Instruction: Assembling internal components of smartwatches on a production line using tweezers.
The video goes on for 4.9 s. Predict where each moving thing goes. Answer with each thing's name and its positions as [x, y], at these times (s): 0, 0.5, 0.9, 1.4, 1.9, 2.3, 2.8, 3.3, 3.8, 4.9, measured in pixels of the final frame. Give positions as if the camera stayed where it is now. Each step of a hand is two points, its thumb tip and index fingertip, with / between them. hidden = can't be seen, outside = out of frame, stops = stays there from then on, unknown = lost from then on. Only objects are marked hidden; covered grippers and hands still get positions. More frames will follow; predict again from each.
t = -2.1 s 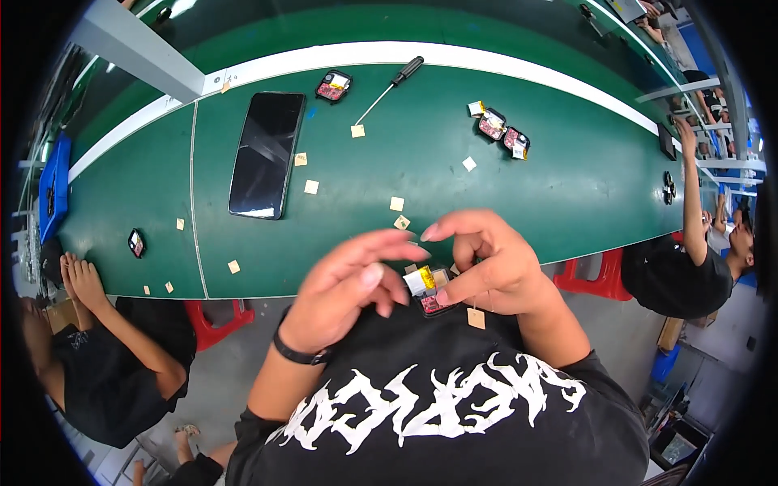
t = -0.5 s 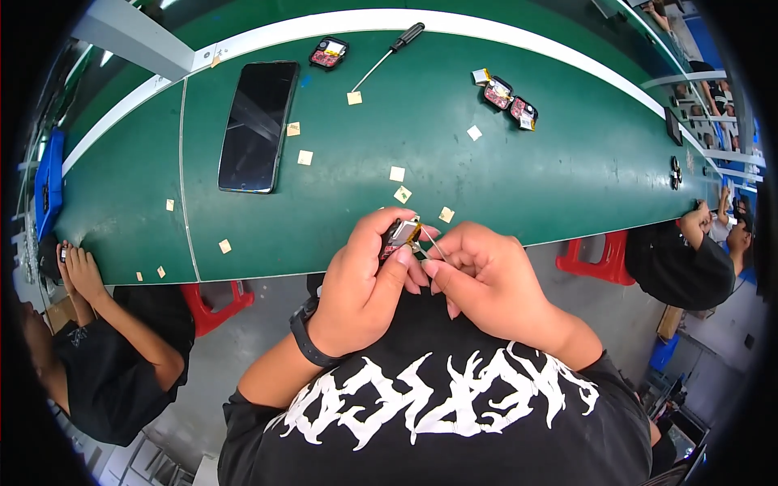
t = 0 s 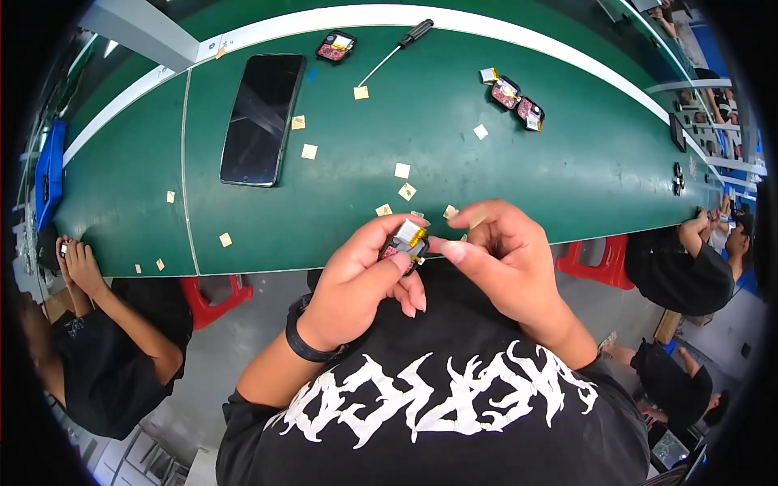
open black smartwatch case with battery: [406, 244] [409, 251] [406, 244] [405, 259] [410, 249] [411, 261] [400, 262] [145, 226] [125, 220] [125, 220]
open black smartwatch case with battery: [530, 113] [530, 113] [530, 113] [530, 113] [530, 113] [530, 113] [530, 113] [530, 113] [424, 235] [418, 228]
metal tweezers: [466, 236] [448, 247] [447, 244] [447, 236] hidden hidden hidden [550, 123] [456, 214] [436, 230]
left hand: [401, 253]/[420, 220] [412, 263]/[417, 233] [412, 257]/[421, 231] [407, 271]/[423, 245] [412, 264]/[413, 247] [410, 270]/[409, 253] [391, 269]/[406, 241] [139, 227]/[138, 224] [396, 254]/[399, 197] [410, 236]/[413, 203]
right hand: [451, 251]/[452, 233] [435, 257]/[440, 244] [432, 253]/[434, 250] [419, 254]/[425, 239] [419, 244]/[432, 243] [422, 258]/[438, 259] [420, 268]/[426, 253] [518, 139]/[546, 106] [442, 247]/[434, 201] [448, 242]/[459, 240]

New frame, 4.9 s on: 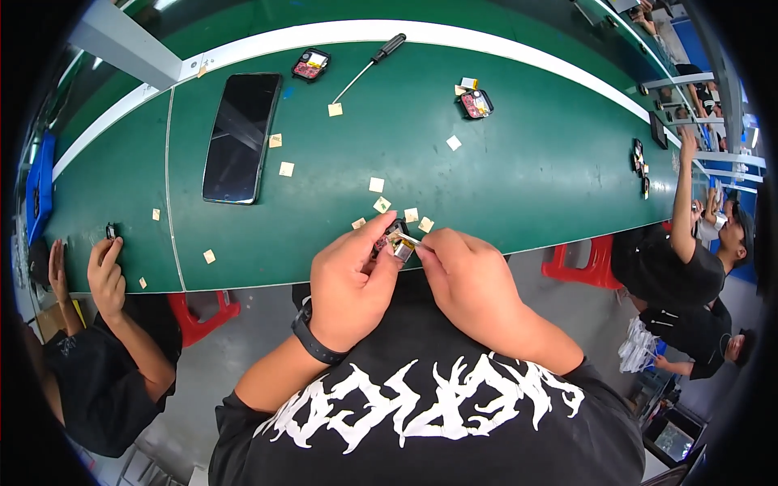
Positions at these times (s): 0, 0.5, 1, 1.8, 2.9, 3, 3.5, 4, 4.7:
open black smartwatch case with battery: [394, 241] [380, 236] [379, 238] [378, 238] [391, 273] [392, 282] [392, 294] [377, 295] [370, 283]
metal tweezers: [413, 242] [429, 248] [421, 239] [417, 240] hidden hidden hidden hidden hidden
left hand: [388, 249]/[390, 216] [379, 244]/[388, 215] [385, 242]/[388, 223] [382, 247]/[389, 224] [379, 281]/[401, 248] [383, 296]/[403, 255] [378, 305]/[402, 268] [394, 304]/[398, 269] [373, 303]/[375, 264]
right hand: [426, 253]/[437, 251] [412, 266]/[420, 247] [414, 244]/[413, 231] [404, 247]/[403, 245] [411, 265]/[401, 244] [414, 277]/[401, 248] [405, 296]/[400, 262] [422, 297]/[398, 271] [395, 275]/[397, 277]

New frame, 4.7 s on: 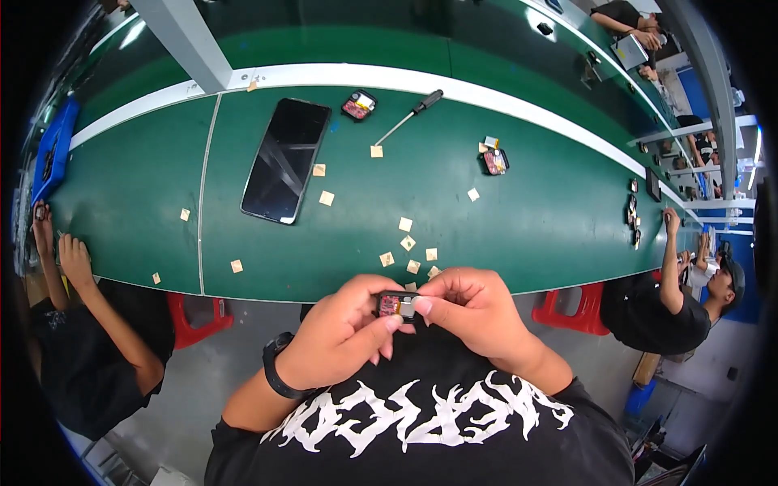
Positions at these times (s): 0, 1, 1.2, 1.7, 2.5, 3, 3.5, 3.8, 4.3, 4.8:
open black smartwatch case with battery: [397, 306] [140, 234] [148, 234] [148, 234] hidden hidden hidden hidden hidden hidden
open black smartwatch case with battery: [494, 160] [494, 160] [494, 160] [467, 168] [404, 244] [416, 259] [420, 262] stops
metal tweezers: hidden [508, 166] [510, 153] [497, 181] [467, 240] [452, 261] [442, 265] [439, 271] [468, 294] [443, 298]
small beige adhesive backing square: hidden hidden hidden hidden [418, 239] [427, 257] [429, 262] [430, 265] [412, 253] [393, 242]
left hand: [396, 325]/[399, 291] [149, 224]/[123, 221] [161, 218]/[135, 214] [374, 258]/[372, 218] [417, 256]/[416, 227] [420, 268]/[426, 229] [418, 273]/[429, 240] [421, 274]/[431, 241] [426, 273]/[430, 238] [428, 276]/[435, 238]
right hand: [418, 302]/[417, 304] [485, 177]/[506, 171] [481, 164]/[511, 151] [464, 182]/[478, 161] [468, 247]/[485, 269] [463, 269]/[472, 269] [459, 274]/[462, 270] [452, 277]/[453, 269] [446, 313]/[470, 291] [448, 280]/[441, 266]

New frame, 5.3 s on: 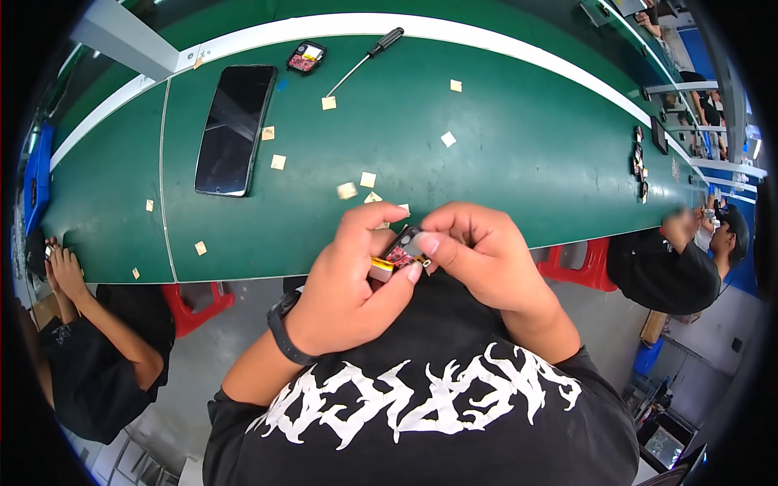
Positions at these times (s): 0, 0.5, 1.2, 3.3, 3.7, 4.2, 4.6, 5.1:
open black smartwatch case with battery: [407, 248] [406, 257] [395, 247] [395, 248] [395, 247] [400, 251] [403, 257] [405, 279]
metal tweezers: hidden hidden [448, 279] [424, 256] [421, 254] [440, 258] hidden hidden
left hand: [403, 274]/[394, 210] [402, 288]/[408, 233] [387, 264]/[399, 215] [395, 255]/[392, 243] [395, 253]/[394, 245] [395, 266]/[401, 246] [397, 279]/[406, 257] [399, 299]/[398, 274]
right hand: [423, 241]/[418, 235] [432, 264]/[430, 249] [414, 276]/[421, 261] [428, 266]/[434, 263] [420, 258]/[425, 249] [414, 263]/[422, 252] [398, 266]/[409, 259] [417, 283]/[424, 286]

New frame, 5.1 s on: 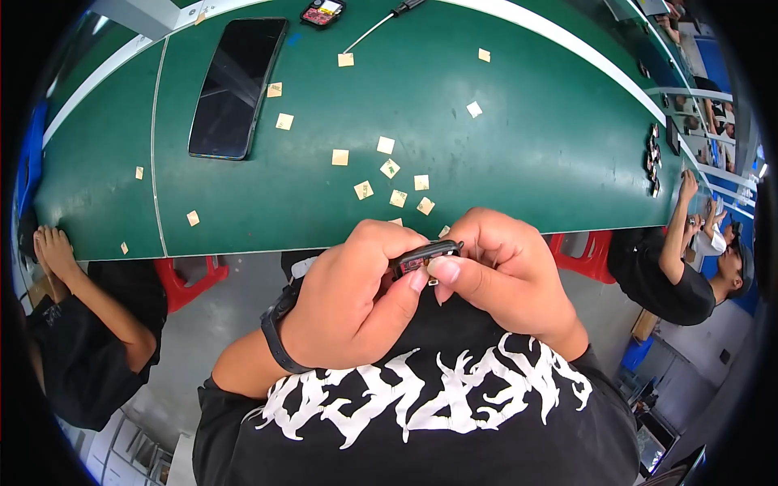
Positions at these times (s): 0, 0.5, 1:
open black smartwatch case with battery: [425, 258] [439, 275] [432, 278]
left hand: [417, 280]/[419, 252] [398, 306]/[425, 244] [404, 299]/[420, 236]
right hand: [440, 264]/[446, 267] [461, 279]/[453, 276] [484, 281]/[487, 239]

